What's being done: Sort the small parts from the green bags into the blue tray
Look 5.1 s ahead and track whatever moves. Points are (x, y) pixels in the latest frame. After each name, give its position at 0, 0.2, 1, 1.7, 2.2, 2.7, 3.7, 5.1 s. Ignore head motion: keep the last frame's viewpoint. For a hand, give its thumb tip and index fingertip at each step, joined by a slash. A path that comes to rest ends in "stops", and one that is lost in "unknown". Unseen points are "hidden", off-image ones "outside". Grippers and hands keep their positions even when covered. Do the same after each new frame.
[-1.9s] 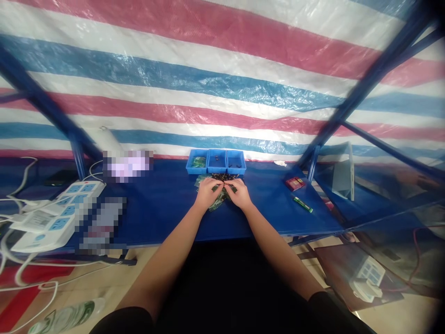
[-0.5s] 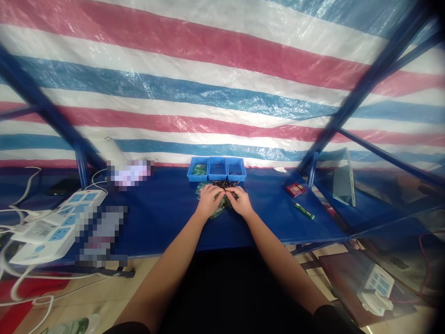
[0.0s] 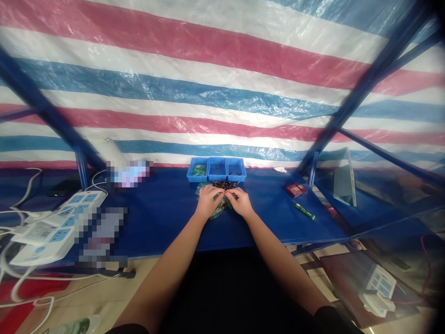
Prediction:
right hand: (228, 193)/(225, 193) (228, 194)/(226, 192) (228, 194)/(226, 193) (227, 195)/(225, 191) (227, 195)/(225, 190) (228, 194)/(226, 190) (227, 195)/(225, 191) (245, 189)/(244, 188)

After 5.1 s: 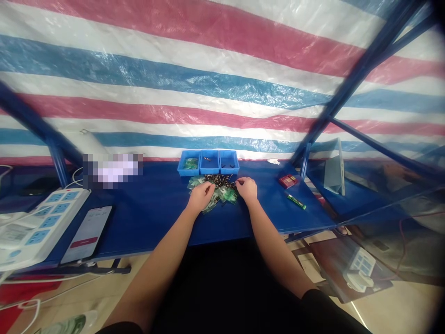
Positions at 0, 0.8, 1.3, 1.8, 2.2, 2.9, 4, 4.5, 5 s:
left hand: (215, 186)/(212, 193) (215, 186)/(211, 194) (215, 186)/(214, 191) (216, 188)/(215, 182) stops
right hand: (239, 182)/(237, 182) (240, 180)/(239, 180) (240, 177)/(236, 173) (220, 182)/(222, 179) (219, 184)/(221, 182) (219, 187)/(218, 183) stops

